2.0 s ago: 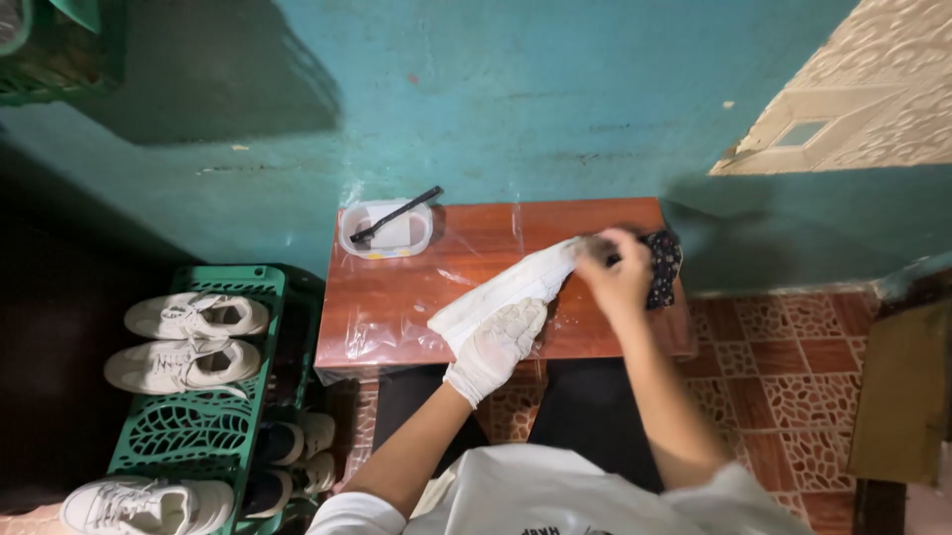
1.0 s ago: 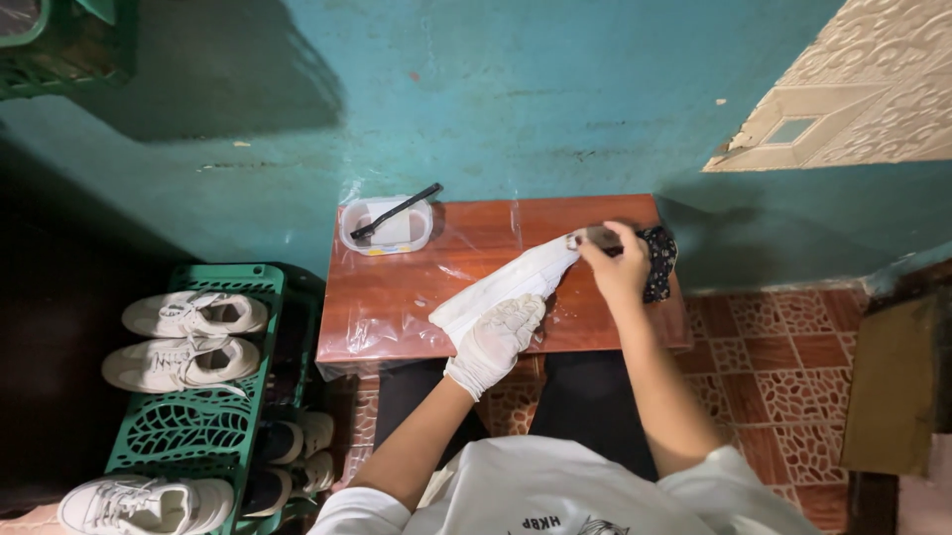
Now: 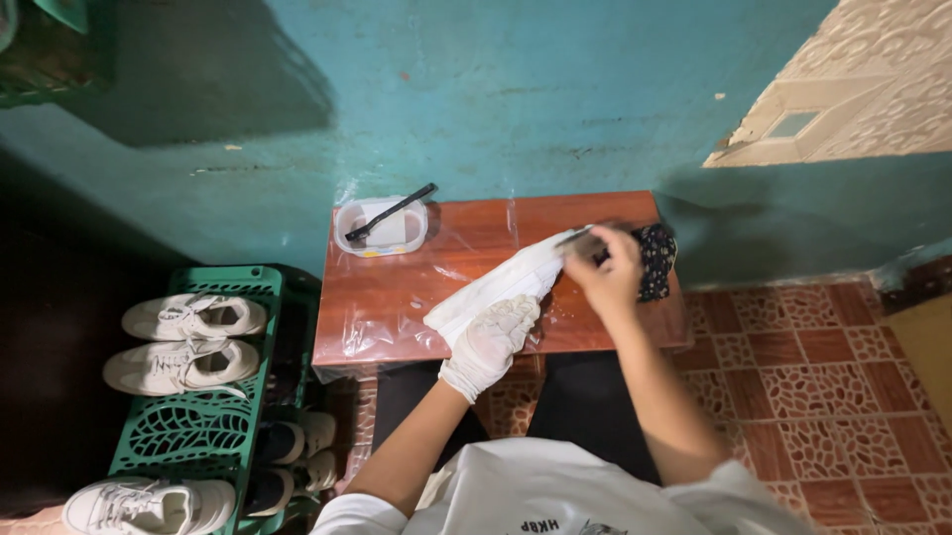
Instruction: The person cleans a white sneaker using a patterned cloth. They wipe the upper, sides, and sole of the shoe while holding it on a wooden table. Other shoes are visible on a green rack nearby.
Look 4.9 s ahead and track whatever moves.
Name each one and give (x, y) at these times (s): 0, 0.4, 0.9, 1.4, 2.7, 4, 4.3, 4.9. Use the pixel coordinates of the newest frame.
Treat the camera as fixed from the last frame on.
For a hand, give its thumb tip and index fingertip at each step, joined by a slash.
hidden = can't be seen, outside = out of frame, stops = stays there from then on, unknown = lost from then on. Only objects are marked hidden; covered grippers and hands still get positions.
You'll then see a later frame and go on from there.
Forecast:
left hand: (528, 334)/(534, 314) (524, 330)/(532, 311) (524, 328)/(532, 307) (522, 331)/(531, 301) (520, 330)/(532, 309) (527, 337)/(534, 309) (522, 334)/(532, 306) (518, 324)/(522, 292)
right hand: (567, 258)/(590, 230) (581, 246)/(605, 226) (579, 244)/(609, 228) (574, 242)/(614, 217) (575, 245)/(617, 218) (554, 258)/(596, 221) (563, 253)/(610, 217) (574, 243)/(618, 217)

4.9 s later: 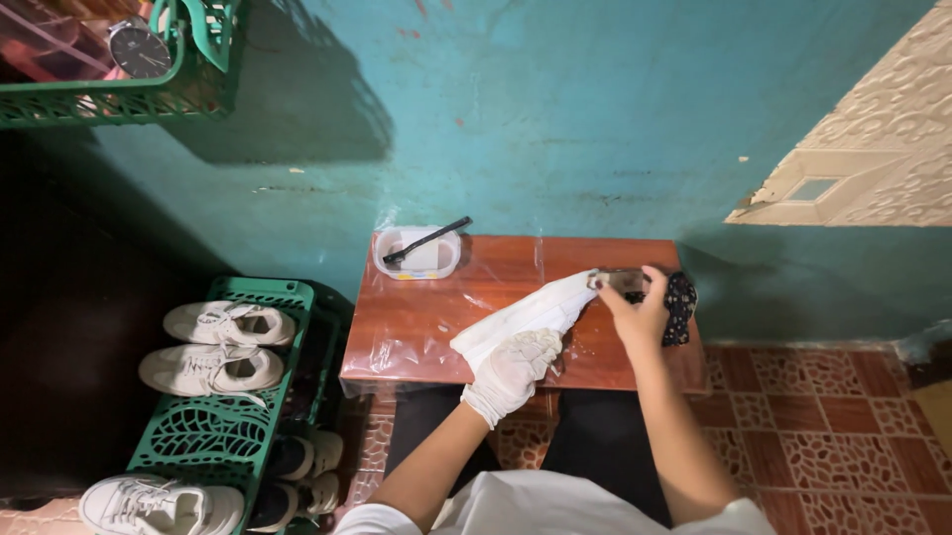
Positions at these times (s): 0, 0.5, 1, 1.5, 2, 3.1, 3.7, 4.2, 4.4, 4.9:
shoe scrub brush: (619, 281) (611, 285) (600, 288) (581, 293) (600, 282) (620, 283) (618, 284) (584, 293) (616, 279) (591, 288)
left hand: (544, 362)/(549, 331) (543, 364)/(558, 344) (552, 362)/(556, 331) (548, 371)/(562, 350) (550, 377)/(560, 349) (552, 387)/(556, 356) (549, 408)/(553, 361) (548, 389)/(551, 361) (551, 381)/(555, 357) (546, 370)/(558, 350)
right hand: (602, 288)/(646, 267) (589, 294)/(631, 270) (576, 303)/(617, 270) (562, 318)/(602, 269) (582, 297)/(623, 271) (609, 290)/(632, 275) (602, 288)/(631, 276) (557, 312)/(586, 286) (603, 284)/(625, 274) (569, 309)/(595, 283)

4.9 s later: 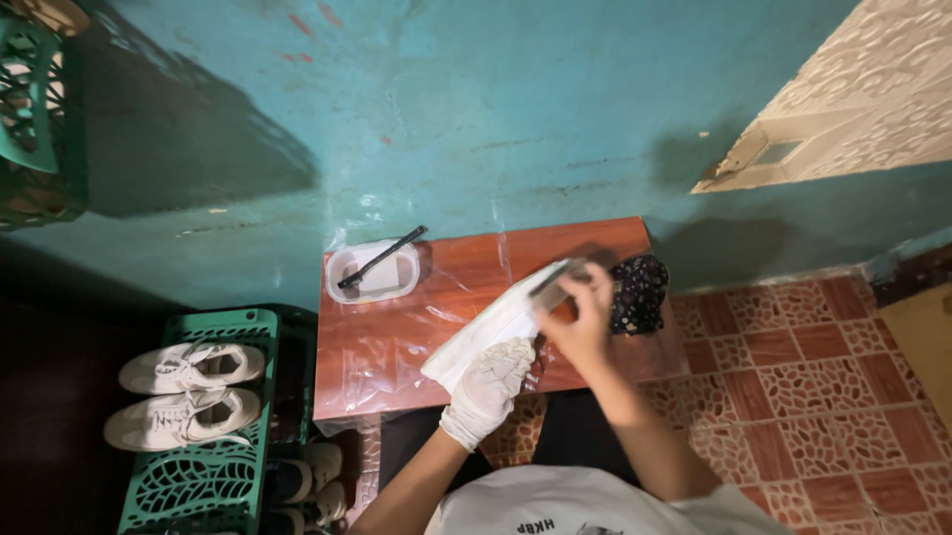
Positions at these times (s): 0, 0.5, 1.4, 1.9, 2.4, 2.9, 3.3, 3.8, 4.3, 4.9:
shoe scrub brush: (556, 285) (574, 272) (578, 266) (557, 264) (534, 287) (566, 259) (546, 277) (566, 271) (553, 272) (535, 264)
left hand: (520, 378)/(530, 355) (510, 372)/(531, 355) (502, 342)/(507, 322) (517, 346)/(520, 331) (509, 350)/(510, 335) (518, 362)/(521, 343) (518, 358)/(520, 341) (520, 367)/(519, 350) (517, 357)/(517, 337) (513, 355)/(513, 337)
right hand: (536, 309)/(559, 280) (560, 287)/(581, 270) (560, 274)/(584, 253) (539, 275)/(562, 254) (514, 310)/(535, 276) (549, 268)/(572, 251) (521, 290)/(544, 269) (554, 283)/(576, 266) (541, 285)/(565, 262) (511, 284)/(533, 254)

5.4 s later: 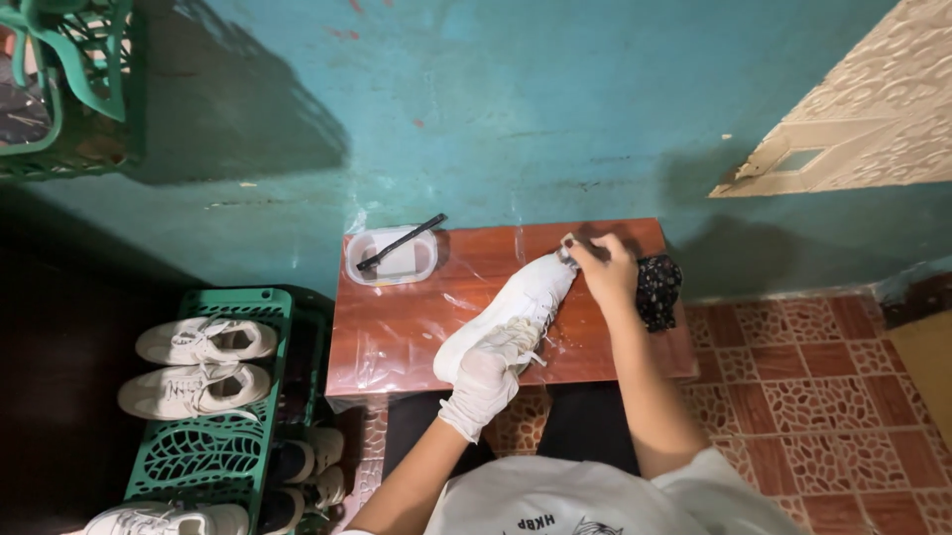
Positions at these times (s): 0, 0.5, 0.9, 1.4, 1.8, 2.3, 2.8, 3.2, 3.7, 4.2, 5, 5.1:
shoe scrub brush: (585, 251) (582, 265) (582, 261) (580, 261) (554, 277) (568, 264) (571, 260) (548, 275) (589, 255) (575, 261) (581, 263) (586, 265)
left hand: (534, 350)/(536, 327) (533, 349)/(533, 326) (524, 351)/(526, 328) (529, 348)/(529, 328) (535, 345)/(534, 323) (530, 352)/(530, 331) (533, 355)/(533, 334) (537, 350)/(539, 331) (538, 350)/(541, 334) (529, 354)/(529, 331) (527, 328)/(529, 313) (527, 329)/(529, 312)
right hand: (561, 250)/(583, 244) (563, 271)/(587, 256) (565, 269)/(590, 254) (561, 279)/(586, 259) (535, 302)/(553, 273) (546, 285)/(567, 257) (552, 279)/(574, 254) (526, 308)/(541, 277) (574, 265)/(597, 248) (551, 274)/(574, 253) (564, 276)/(597, 247) (567, 277)/(599, 250)

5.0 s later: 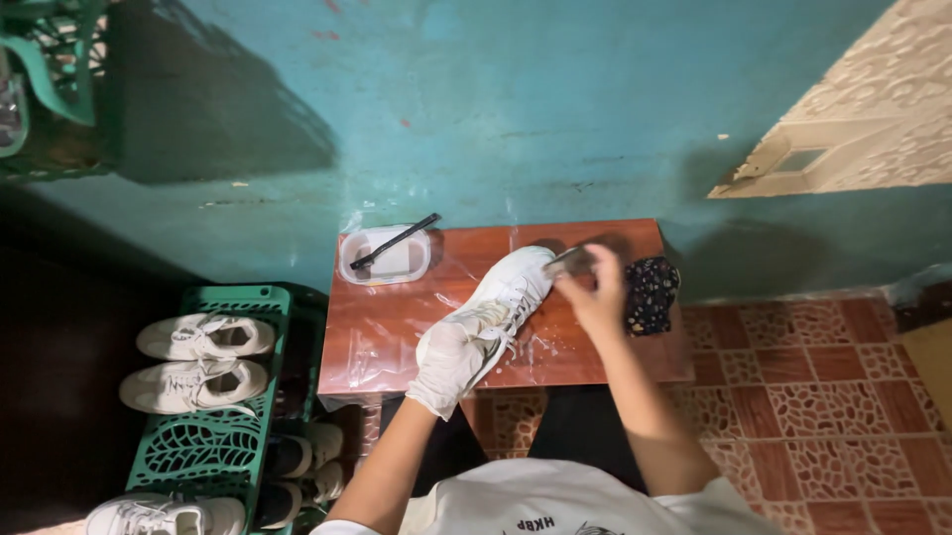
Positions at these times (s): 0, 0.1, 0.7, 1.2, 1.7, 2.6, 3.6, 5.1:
white sneaker: (494, 306) (496, 304) (497, 306) (493, 309) (493, 309) (492, 307) (489, 305) (381, 324)
shoe scrub brush: (570, 263) (576, 265) (567, 267) (571, 265) (571, 273) (595, 272) (626, 228) (619, 227)
dark patterned cloth: (650, 294) (650, 294) (650, 294) (650, 294) (650, 294) (650, 294) (650, 294) (565, 270)
left hand: (511, 328)/(514, 313) (511, 329)/(514, 312) (508, 329)/(509, 311) (505, 329)/(505, 308) (503, 325)/(501, 303) (500, 320)/(493, 295) (496, 316)/(484, 288) (372, 347)/(357, 319)
right hand: (553, 275)/(586, 246) (557, 277)/(589, 250) (546, 281)/(581, 250) (552, 280)/(589, 248) (551, 288)/(589, 254) (593, 281)/(613, 251) (598, 249)/(656, 226) (560, 293)/(555, 262)

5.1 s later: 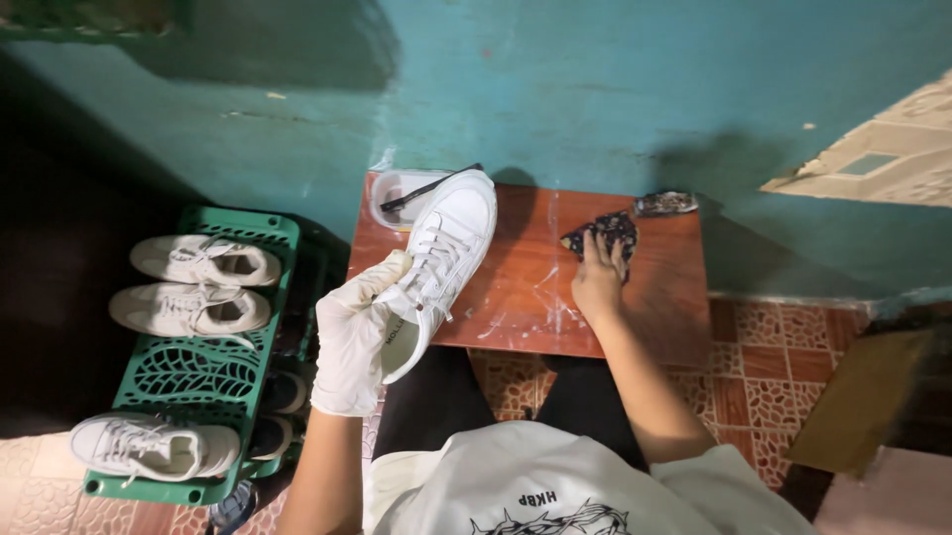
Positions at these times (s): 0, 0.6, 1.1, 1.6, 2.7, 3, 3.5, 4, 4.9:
white sneaker: (434, 267) (373, 289) (378, 287) (391, 282) (373, 301) (401, 306) (412, 308) (411, 314) (424, 310)
dark patterned cloth: (604, 239) (450, 270) (549, 284) (621, 295) (487, 317) (526, 297) (537, 214) (537, 209) (540, 281)
left hand: (423, 290)/(409, 258) (368, 319)/(350, 287) (368, 320)/(353, 293) (377, 318)/(364, 294) (360, 333)/(348, 304) (389, 331)/(377, 306) (394, 335)/(384, 311) (399, 336)/(390, 312) (412, 335)/(405, 311)
right hand: (587, 263)/(587, 230) (438, 315)/(419, 276) (563, 335)/(542, 296) (621, 331)/(614, 293) (516, 362)/(484, 339) (554, 341)/(527, 314) (553, 250)/(535, 221) (548, 249)/(534, 216) (564, 335)/(537, 298)

